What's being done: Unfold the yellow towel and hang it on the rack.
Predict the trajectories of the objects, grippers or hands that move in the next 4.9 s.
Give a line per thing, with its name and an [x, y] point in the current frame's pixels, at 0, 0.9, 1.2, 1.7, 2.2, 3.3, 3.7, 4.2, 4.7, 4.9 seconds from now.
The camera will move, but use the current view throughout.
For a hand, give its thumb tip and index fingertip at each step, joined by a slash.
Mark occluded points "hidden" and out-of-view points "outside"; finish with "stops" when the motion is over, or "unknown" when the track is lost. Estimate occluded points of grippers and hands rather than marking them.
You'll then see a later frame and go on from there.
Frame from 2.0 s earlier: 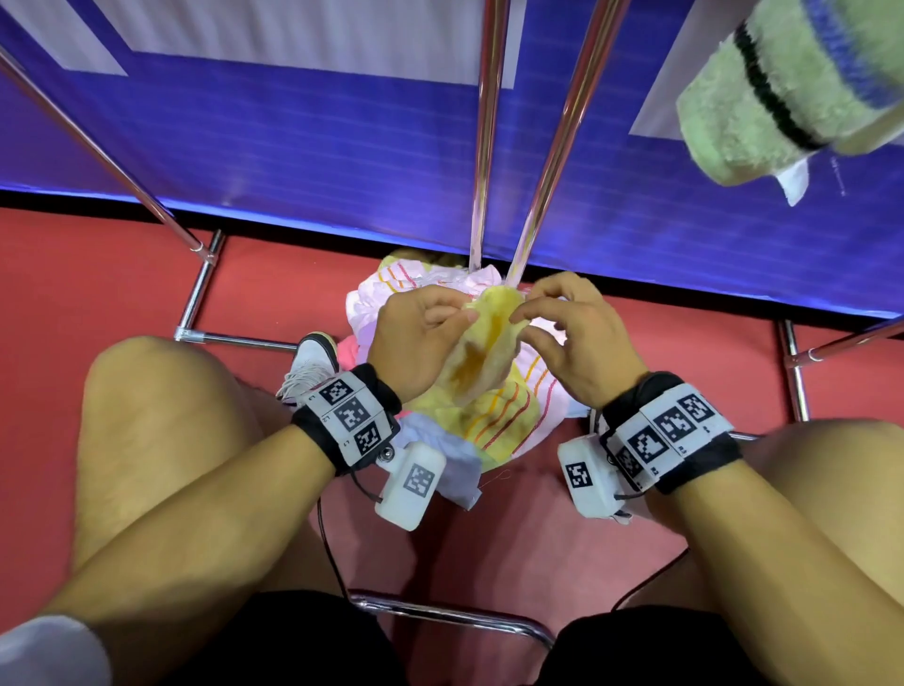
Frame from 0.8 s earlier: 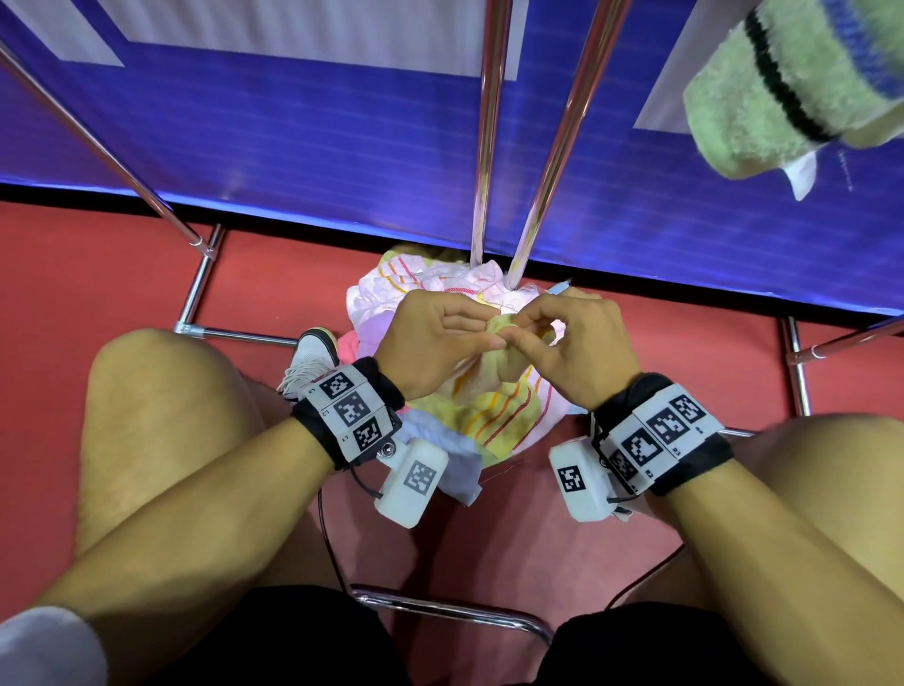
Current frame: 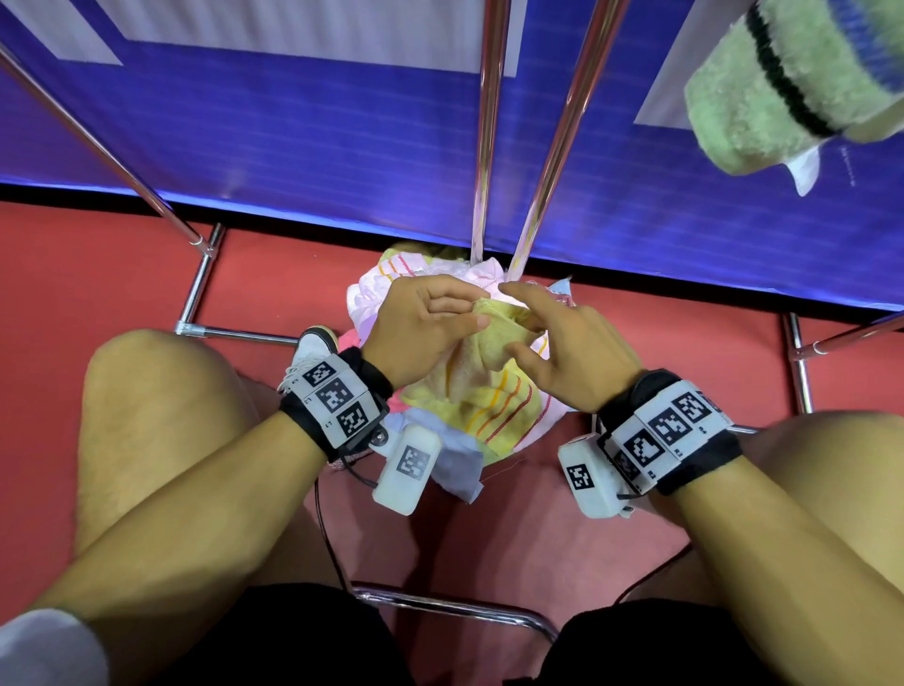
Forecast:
yellow towel with red and orange stripes: [483, 371] [472, 369] [475, 367] [466, 396] hidden hidden hidden hidden hidden hidden
left hand: [484, 321]/[486, 298] [476, 308]/[482, 285] [461, 293]/[463, 270] [463, 247]/[467, 211] unknown
right hand: [513, 350]/[500, 288] [494, 325]/[518, 317] [494, 302]/[519, 295] [517, 258]/[537, 262] unknown

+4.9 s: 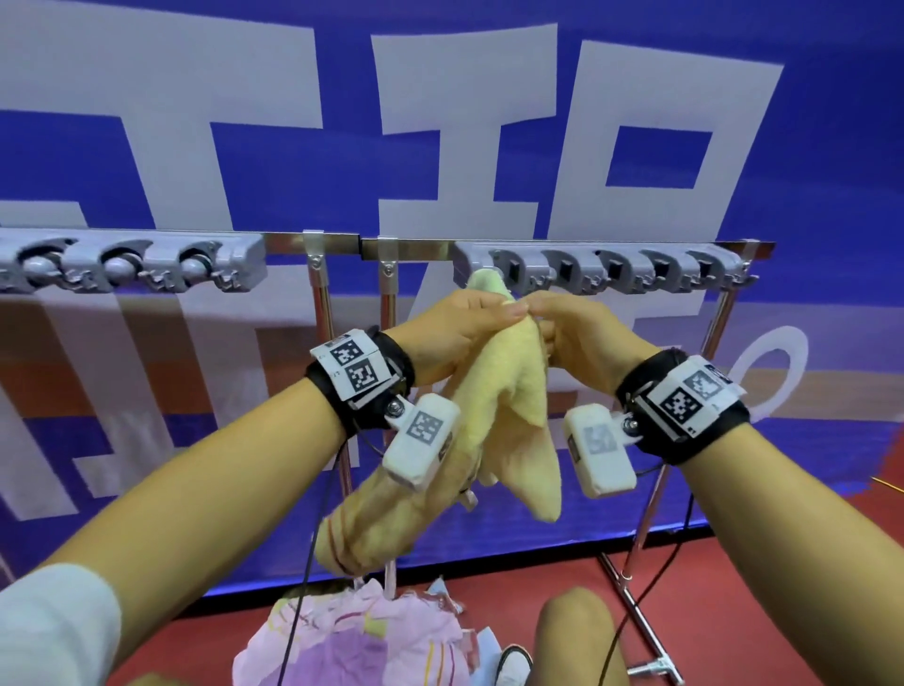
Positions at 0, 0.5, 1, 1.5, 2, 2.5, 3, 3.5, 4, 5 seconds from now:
yellow towel with red and orange stripes: [492, 403] [546, 405] [549, 370] [523, 360] [520, 375] [513, 410] [525, 420] [511, 419] [517, 412] [526, 415]
left hand: [526, 308]/[526, 334] [557, 312]/[566, 298] [569, 246]/[579, 239] [525, 244]/[538, 240] [542, 258]/[546, 261] [557, 299]/[543, 287] [549, 329]/[549, 283] [560, 321]/[553, 288] [541, 314]/[547, 257] [546, 335]/[547, 283]
right hand: [519, 304]/[506, 321] [587, 283]/[593, 294] [626, 254]/[627, 243] [579, 243]/[571, 239] [585, 263]/[569, 264] [560, 329]/[550, 285] [569, 303]/[555, 262] [573, 321]/[557, 296] [563, 310]/[549, 277] [561, 364]/[556, 355]

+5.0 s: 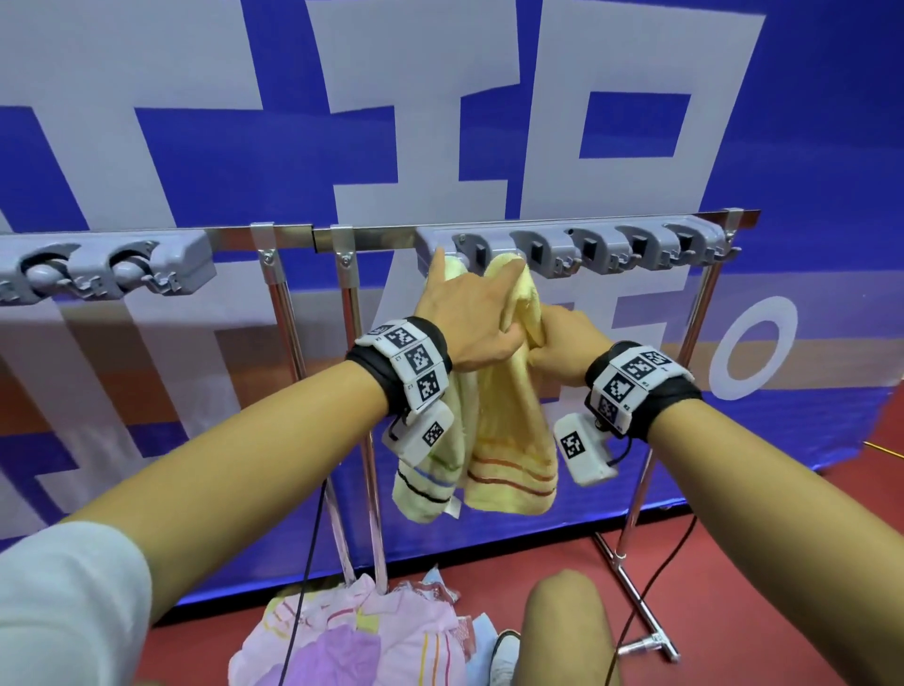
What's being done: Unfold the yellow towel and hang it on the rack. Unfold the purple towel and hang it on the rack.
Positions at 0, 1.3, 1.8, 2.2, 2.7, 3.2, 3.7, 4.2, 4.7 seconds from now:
yellow towel with red and orange stripes: [511, 403] [531, 481] stops
purple towel: [329, 661] [329, 661] [329, 661] [329, 661] [329, 661] outside [315, 630] [323, 622] [304, 607]
left hand: [513, 325]/[514, 268] [306, 550]/[312, 480] [290, 601]/[290, 545] [278, 604]/[272, 570] [282, 585]/[278, 572] [276, 591]/[281, 580] [319, 637]/[298, 639] [310, 566]/[324, 566] [284, 557]/[313, 563]
right hand: [533, 354]/[528, 345] [328, 534]/[331, 477] [310, 602]/[312, 572] [324, 625]/[325, 612] [325, 653]/[327, 648] [322, 665]/[323, 657] [331, 589]/[319, 584] [343, 587]/[329, 566] [333, 597]/[303, 552]

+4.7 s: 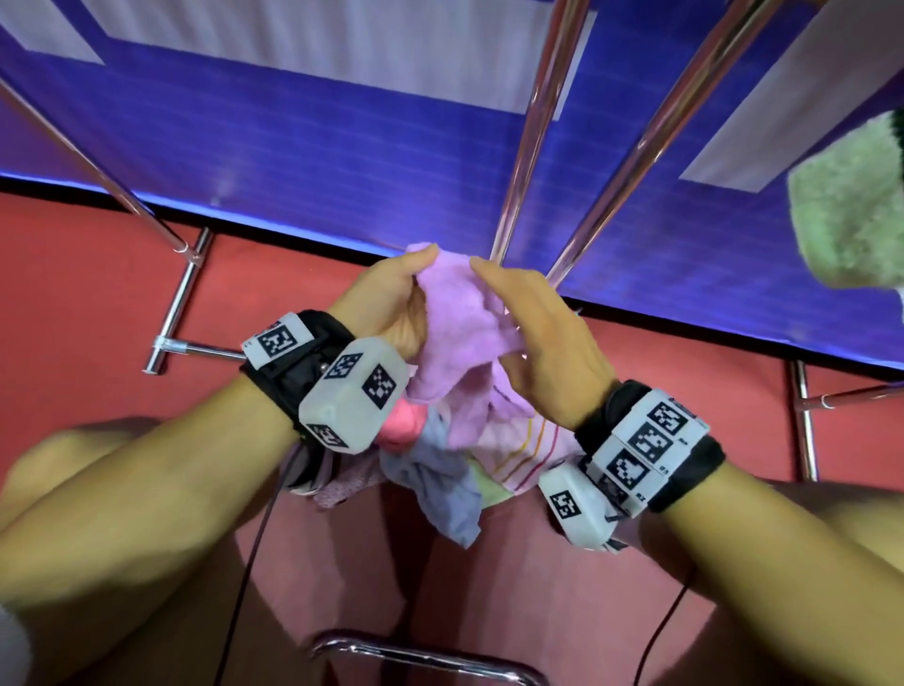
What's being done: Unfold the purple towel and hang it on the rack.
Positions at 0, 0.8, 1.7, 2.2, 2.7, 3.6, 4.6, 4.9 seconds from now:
purple towel: [460, 339] [498, 336] [519, 338] [492, 342] [489, 338] [489, 355] [492, 364] [490, 366]
left hand: [442, 253]/[480, 278] [486, 286]/[482, 280] [464, 346]/[451, 333] [375, 300]/[389, 293] [389, 263]/[395, 260] [492, 291]/[500, 267] [515, 299]/[515, 275] [509, 317]/[506, 281]
right hand: [507, 346]/[481, 262] [524, 318]/[538, 271] [607, 252]/[595, 275] [608, 281]/[616, 307] [606, 298]/[607, 281] [524, 309]/[500, 290] [519, 290]/[529, 312] [516, 293]/[520, 312]

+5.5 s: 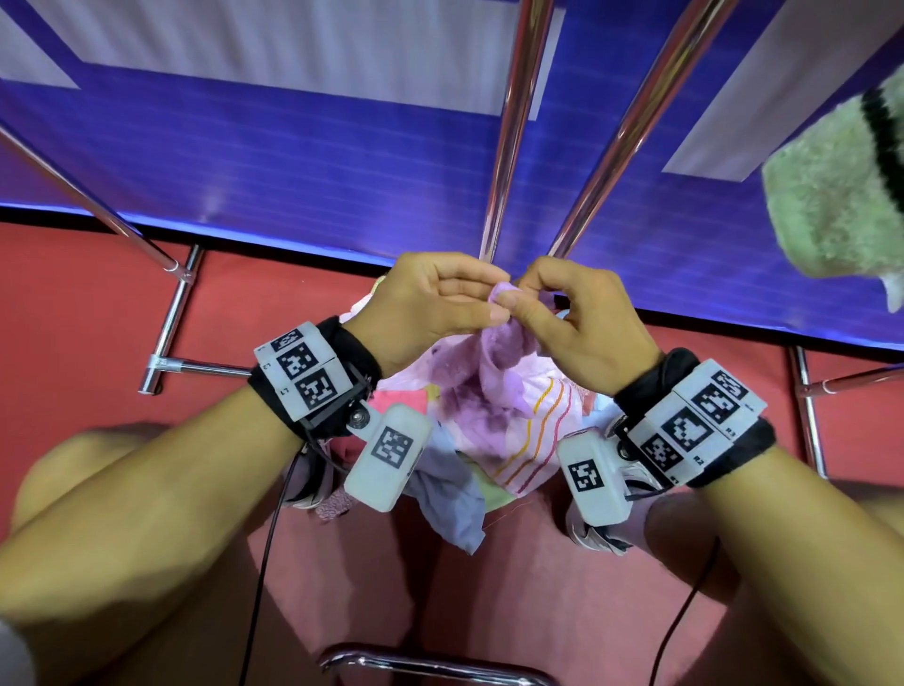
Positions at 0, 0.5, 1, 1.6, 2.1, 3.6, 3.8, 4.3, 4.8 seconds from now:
purple towel: [487, 368] [487, 362] [479, 336] [476, 323] [477, 326] [473, 355] [474, 359] [472, 361] [468, 341]
left hand: [506, 320]/[511, 284] [506, 311]/[510, 289] [455, 243]/[465, 243] [410, 230]/[419, 226] [409, 235]/[403, 234] [469, 279]/[477, 271] [479, 286]/[488, 279] [485, 309]/[482, 289] [468, 267]/[471, 254]
right hand: [502, 287]/[527, 312] [508, 292]/[516, 303] [518, 317]/[531, 320] [539, 295]/[558, 304] [568, 276]/[572, 266] [492, 284]/[495, 286] [489, 285]/[499, 288] [488, 289]/[503, 295] [503, 299]/[518, 301]

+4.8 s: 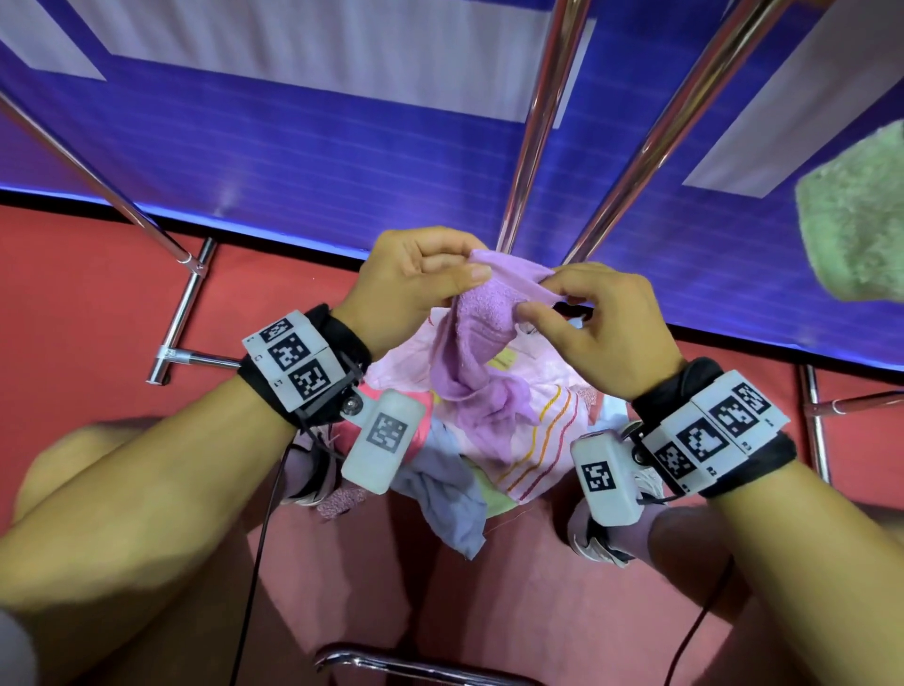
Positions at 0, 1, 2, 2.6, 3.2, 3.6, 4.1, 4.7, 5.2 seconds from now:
purple towel: [483, 347] [536, 415] hidden hidden hidden hidden hidden hidden hidden
left hand: [487, 273]/[491, 261] [479, 188]/[489, 161] unknown
right hand: [519, 306]/[534, 309] [617, 196]/[664, 235] unknown

